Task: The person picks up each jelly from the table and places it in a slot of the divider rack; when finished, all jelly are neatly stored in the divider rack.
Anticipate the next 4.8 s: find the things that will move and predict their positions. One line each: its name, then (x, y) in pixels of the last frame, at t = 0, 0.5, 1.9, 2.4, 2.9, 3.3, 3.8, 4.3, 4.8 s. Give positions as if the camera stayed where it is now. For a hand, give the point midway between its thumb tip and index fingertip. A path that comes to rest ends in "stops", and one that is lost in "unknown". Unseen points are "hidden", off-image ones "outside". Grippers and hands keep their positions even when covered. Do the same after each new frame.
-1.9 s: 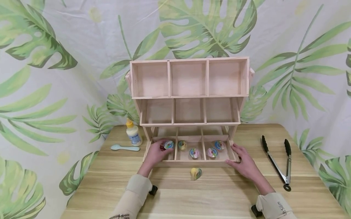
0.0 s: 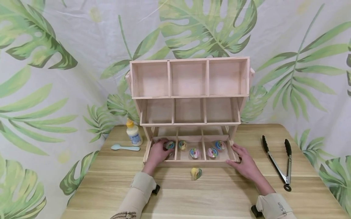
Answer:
yellow jelly cup: (196, 173) (196, 173) (196, 175) (196, 177) (194, 177) (195, 172) (189, 164) (174, 152) (163, 146)
left hand: (166, 145) (168, 146) (190, 175) (192, 178) (191, 178) (192, 171) (186, 164) (172, 150) (161, 146)

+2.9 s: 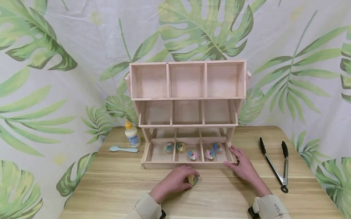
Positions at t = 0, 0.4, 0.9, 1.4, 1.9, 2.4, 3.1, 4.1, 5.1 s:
yellow jelly cup: (192, 179) (193, 173) (187, 166) (172, 153) (162, 148) (159, 148) (159, 151) (160, 153) (161, 154)
left hand: (189, 180) (190, 172) (184, 166) (170, 152) (159, 147) (157, 148) (156, 150) (156, 153) (157, 153)

